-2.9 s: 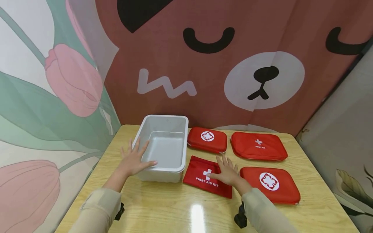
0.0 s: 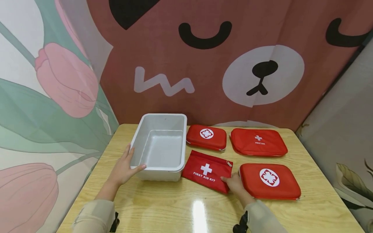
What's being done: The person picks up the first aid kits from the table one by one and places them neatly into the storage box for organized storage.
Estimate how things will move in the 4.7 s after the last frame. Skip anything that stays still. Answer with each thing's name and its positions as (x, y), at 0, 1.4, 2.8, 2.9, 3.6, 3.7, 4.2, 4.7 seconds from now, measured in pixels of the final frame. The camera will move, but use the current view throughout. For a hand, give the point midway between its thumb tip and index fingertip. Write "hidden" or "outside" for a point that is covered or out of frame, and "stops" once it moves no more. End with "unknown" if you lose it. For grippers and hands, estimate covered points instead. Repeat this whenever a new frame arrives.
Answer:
flat red first aid zipper pouch: (206, 172) (209, 164) (215, 146) (215, 145) (214, 140) (212, 139) (207, 136) (202, 132)
right hand: (227, 179) (232, 168) (239, 155) (240, 154) (238, 150) (236, 149) (232, 145) (227, 138)

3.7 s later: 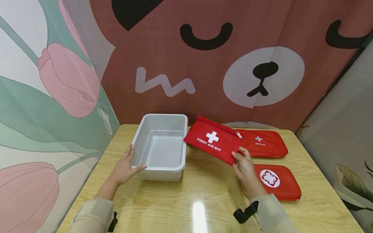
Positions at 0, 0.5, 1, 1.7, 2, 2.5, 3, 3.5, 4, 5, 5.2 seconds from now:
flat red first aid zipper pouch: (213, 139) (208, 136) (203, 132) (196, 132) (192, 132) (188, 133) (185, 134) (180, 134) (176, 136) (169, 141) (167, 142)
right hand: (237, 150) (233, 145) (228, 139) (221, 136) (217, 135) (212, 134) (206, 133) (202, 132) (197, 133) (187, 133) (185, 133)

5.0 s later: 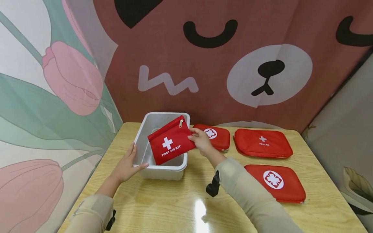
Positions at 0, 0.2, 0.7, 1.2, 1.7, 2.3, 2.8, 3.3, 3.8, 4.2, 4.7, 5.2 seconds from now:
flat red first aid zipper pouch: (171, 140) (169, 141) (167, 143) (166, 146) (165, 150) (165, 150) (163, 151) (163, 148) stops
right hand: (190, 133) (187, 133) (182, 134) (179, 134) (175, 137) (173, 137) (173, 139) (172, 137) (174, 136) (176, 135) stops

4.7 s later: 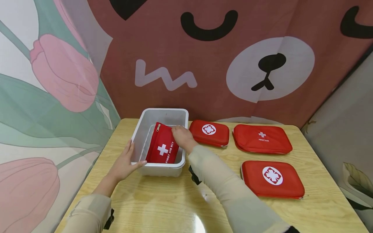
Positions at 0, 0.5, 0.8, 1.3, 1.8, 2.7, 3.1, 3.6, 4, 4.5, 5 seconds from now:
right hand: (175, 134) (175, 133) (176, 133) (178, 131) (186, 133) (200, 143) (208, 148) (222, 151) (234, 156) (243, 161) (256, 167)

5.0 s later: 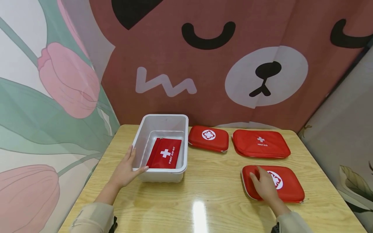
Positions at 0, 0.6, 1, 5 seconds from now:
right hand: (256, 170) (270, 174) (286, 178) unknown

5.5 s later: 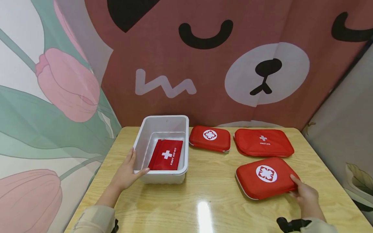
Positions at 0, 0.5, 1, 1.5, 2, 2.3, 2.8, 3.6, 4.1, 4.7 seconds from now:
large red first aid case with round emblem: hidden (257, 170) (247, 164) (240, 161) (231, 155) (226, 152) (218, 148) (208, 141) (201, 138) (192, 136)

